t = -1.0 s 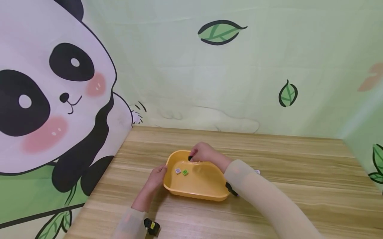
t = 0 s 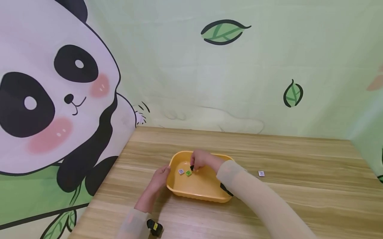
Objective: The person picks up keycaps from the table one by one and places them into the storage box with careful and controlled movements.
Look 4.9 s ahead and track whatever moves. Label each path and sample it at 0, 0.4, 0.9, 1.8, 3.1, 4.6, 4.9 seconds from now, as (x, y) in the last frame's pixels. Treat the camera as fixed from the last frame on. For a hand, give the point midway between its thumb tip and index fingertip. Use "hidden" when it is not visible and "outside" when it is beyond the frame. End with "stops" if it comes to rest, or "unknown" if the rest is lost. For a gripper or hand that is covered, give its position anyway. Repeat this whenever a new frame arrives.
right hand: (192, 164) (193, 169) (192, 161) (246, 152) (257, 166) (255, 169) (255, 169)

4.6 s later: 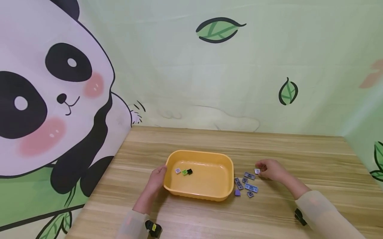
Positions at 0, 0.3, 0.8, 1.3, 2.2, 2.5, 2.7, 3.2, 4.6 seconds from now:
small white square keycap: (257, 171) (257, 171) (257, 171) (258, 167) (258, 144) (247, 143) (239, 144) (219, 147) (197, 159)
right hand: (251, 166) (251, 166) (250, 167) (251, 164) (250, 143) (240, 143) (232, 143) (215, 146) (195, 158)

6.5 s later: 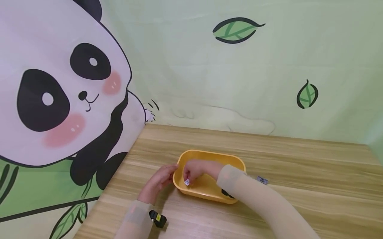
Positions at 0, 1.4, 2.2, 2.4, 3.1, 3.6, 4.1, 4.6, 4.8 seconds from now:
right hand: (187, 178) (226, 147) (266, 173) (266, 180) (261, 179) (261, 176) (259, 177) stops

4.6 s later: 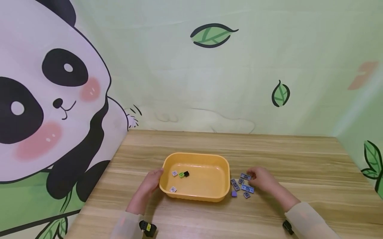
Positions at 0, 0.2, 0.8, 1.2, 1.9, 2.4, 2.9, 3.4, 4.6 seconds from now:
long gray keycap: (246, 177) (246, 176) (247, 174) (244, 165) (225, 157) (213, 154) (206, 155) (198, 157) (181, 154)
right hand: (242, 173) (242, 174) (242, 171) (240, 163) (222, 154) (211, 151) (205, 153) (197, 154) (180, 152)

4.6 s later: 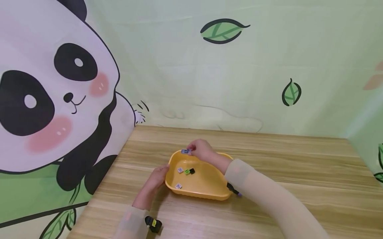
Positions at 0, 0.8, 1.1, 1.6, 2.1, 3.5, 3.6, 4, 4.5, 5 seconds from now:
long gray keycap: (187, 151) (181, 160) (183, 162) (183, 166) stops
right hand: (186, 149) (182, 157) (183, 159) (184, 161) unknown

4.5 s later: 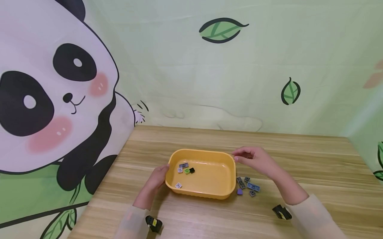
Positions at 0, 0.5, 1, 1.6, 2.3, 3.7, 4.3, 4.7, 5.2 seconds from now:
long blue keycap: (254, 187) (254, 187) (254, 187) (254, 187) (254, 187) (256, 185) (253, 176) (248, 172) (239, 163)
right hand: (227, 153) (238, 163) (248, 172) (251, 179) (251, 182) (251, 182) (249, 174) (244, 170) (236, 162)

